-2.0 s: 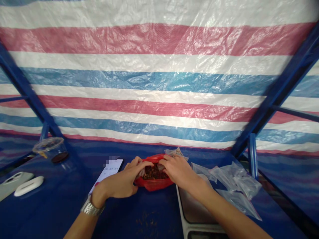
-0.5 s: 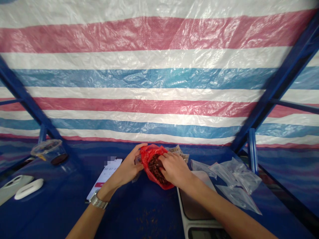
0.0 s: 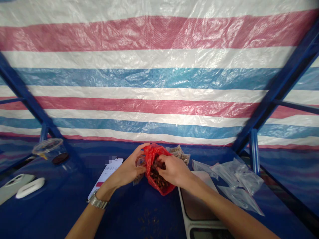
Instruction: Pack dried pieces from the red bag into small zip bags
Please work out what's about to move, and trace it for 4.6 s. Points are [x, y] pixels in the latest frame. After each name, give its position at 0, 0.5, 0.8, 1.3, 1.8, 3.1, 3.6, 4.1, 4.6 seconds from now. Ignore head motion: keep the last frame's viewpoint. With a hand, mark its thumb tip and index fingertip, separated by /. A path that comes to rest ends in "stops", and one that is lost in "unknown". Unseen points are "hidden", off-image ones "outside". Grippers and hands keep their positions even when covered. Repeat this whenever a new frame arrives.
small clear measuring cup: [159, 165] [156, 166] [158, 158] [161, 150] [159, 159] [158, 160] [161, 166] stops
small clear zip bag with dried pieces: [140, 167] [129, 160] [130, 154] [145, 160] [153, 163] [143, 153] [147, 164] [146, 165] [145, 163]
left hand: [151, 169]/[150, 145] [138, 153]/[135, 139] [139, 153]/[131, 132] [155, 162]/[141, 136] [160, 169]/[156, 146] [149, 154]/[147, 144] [147, 168]/[152, 158] [145, 166]/[150, 164] [148, 163]/[150, 163]
right hand: [158, 168]/[158, 165] [159, 170]/[156, 167] [161, 162]/[160, 159] [164, 155]/[160, 149] [159, 164]/[156, 158] [160, 161]/[156, 155] [162, 170]/[160, 165] [167, 163]/[163, 162] [166, 160]/[162, 160]

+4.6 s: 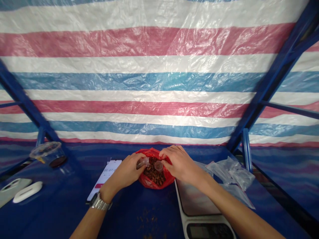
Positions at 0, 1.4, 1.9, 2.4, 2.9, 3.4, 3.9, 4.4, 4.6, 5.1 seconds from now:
red plastic bag of dried pieces: [155, 172] [155, 172] [155, 172] [155, 172] [155, 172] [155, 172] [147, 166] [130, 177] [123, 179] [122, 181]
small clear zip bag with dried pieces: [143, 163] [194, 195] [197, 195] [196, 194] [196, 194] [197, 195] [186, 178] [154, 165] [150, 171] [154, 165]
left hand: [145, 163]/[148, 163] [159, 172]/[164, 163] [157, 168]/[162, 164] [155, 168]/[161, 164] [157, 172]/[159, 160] [150, 160]/[151, 154] [138, 155]/[135, 146] [135, 158]/[139, 150] [134, 158]/[139, 151] [136, 159]/[141, 153]
right hand: [163, 160]/[160, 160] [190, 176]/[184, 177] [187, 174]/[185, 177] [187, 162]/[185, 163] [188, 157]/[187, 161] [189, 184]/[191, 172] [181, 177]/[178, 164] [157, 169]/[147, 157] [154, 172]/[142, 160] [159, 167]/[148, 161]

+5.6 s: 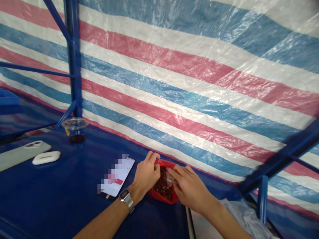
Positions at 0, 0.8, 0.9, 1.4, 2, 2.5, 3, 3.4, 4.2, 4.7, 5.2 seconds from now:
red plastic bag of dried pieces: [163, 182] [168, 182] [169, 181] [173, 181] [178, 179] [179, 179] [182, 178] [186, 178] [191, 182] stops
small clear zip bag with dried pieces: [171, 177] [183, 178] [194, 183] [204, 213] [210, 226] [210, 226] [210, 226] [210, 226] [165, 168] [157, 162] [154, 159]
left hand: [154, 163]/[160, 160] [153, 164]/[159, 161] [152, 163]/[159, 160] [152, 164]/[159, 161] [153, 162]/[158, 160] [154, 160]/[157, 158] [157, 160]/[160, 156] [160, 162]/[163, 161] [173, 169]/[173, 162] [159, 164]/[160, 161] [159, 161]/[157, 157]
right hand: [176, 183]/[165, 169] [182, 180]/[178, 163] [193, 184]/[190, 165] [211, 209]/[202, 184] [222, 187]/[216, 187] [224, 188]/[216, 190] [223, 189]/[215, 190] [212, 211]/[205, 195] [178, 165]/[177, 160] [173, 180]/[168, 176] [171, 185]/[166, 182]

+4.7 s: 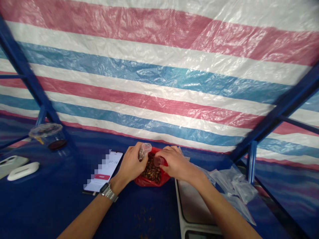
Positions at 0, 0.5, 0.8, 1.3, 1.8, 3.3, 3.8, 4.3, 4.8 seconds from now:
red plastic bag of dried pieces: [152, 171] [152, 171] [152, 171] [152, 171] [152, 171] [148, 164] [148, 171] [154, 176] [154, 176]
small clear measuring cup: [158, 161] [156, 166] [153, 168] [153, 158] [152, 155] hidden hidden [156, 170] [165, 151]
small clear zip bag with dried pieces: [144, 152] [140, 150] [139, 154] [139, 151] [148, 159] hidden [134, 152] [143, 157] [145, 154]
left hand: [144, 154]/[146, 151] [144, 151]/[141, 148] [143, 154]/[140, 149] [143, 152]/[140, 147] [154, 157]/[154, 152] unknown
right hand: [161, 166]/[155, 163] [159, 171]/[154, 169] [152, 175]/[150, 169] [157, 162]/[153, 159] [157, 156]/[146, 148] [157, 172]/[159, 176] [153, 175]/[155, 178] [156, 175]/[153, 169] [164, 158]/[160, 153]

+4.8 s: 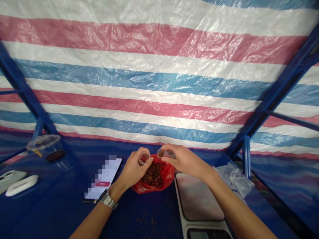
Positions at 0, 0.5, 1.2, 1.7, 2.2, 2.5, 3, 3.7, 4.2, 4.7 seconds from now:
small clear measuring cup: [162, 153] [154, 156] [158, 151] [157, 159] [157, 167] [157, 171] stops
small clear zip bag with dried pieces: [144, 158] [148, 162] [144, 160] [150, 160] [183, 180] [199, 197] [199, 197] [199, 197] [190, 186] [140, 152]
left hand: [150, 158]/[149, 157] [156, 163]/[155, 158] [153, 158]/[150, 154] [151, 164]/[150, 145] [160, 179]/[166, 161] [154, 169]/[160, 158] [154, 167]/[159, 161] [154, 167]/[159, 165] [156, 167]/[158, 157] [142, 146]/[144, 150]
right hand: [162, 160]/[158, 156] [157, 162]/[147, 152] [156, 156]/[154, 148] [154, 167]/[152, 162] [189, 168]/[189, 175] [195, 178]/[192, 178] [196, 153]/[193, 155] [195, 171]/[189, 172] [193, 180]/[194, 180] [155, 161]/[153, 155]

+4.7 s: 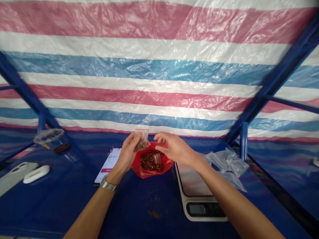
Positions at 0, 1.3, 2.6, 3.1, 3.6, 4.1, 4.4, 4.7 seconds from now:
small clear measuring cup: [157, 159] [155, 148] [155, 144] [149, 163] stops
small clear zip bag with dried pieces: [141, 139] [137, 141] [151, 148] [141, 142] [156, 146] [202, 168] [200, 174] [200, 174]
left hand: [142, 134]/[145, 138] [143, 140]/[139, 132] [158, 149]/[155, 140] [148, 143]/[142, 132] [154, 143]/[152, 133] [150, 140]/[151, 136] [152, 142]/[153, 138] [155, 149]/[156, 145]
right hand: [156, 147]/[153, 142] [156, 151]/[152, 147] [161, 142]/[148, 140] [152, 150]/[147, 138] [160, 135]/[158, 133] [190, 152]/[186, 146] [197, 146]/[193, 143] [203, 153]/[201, 150]

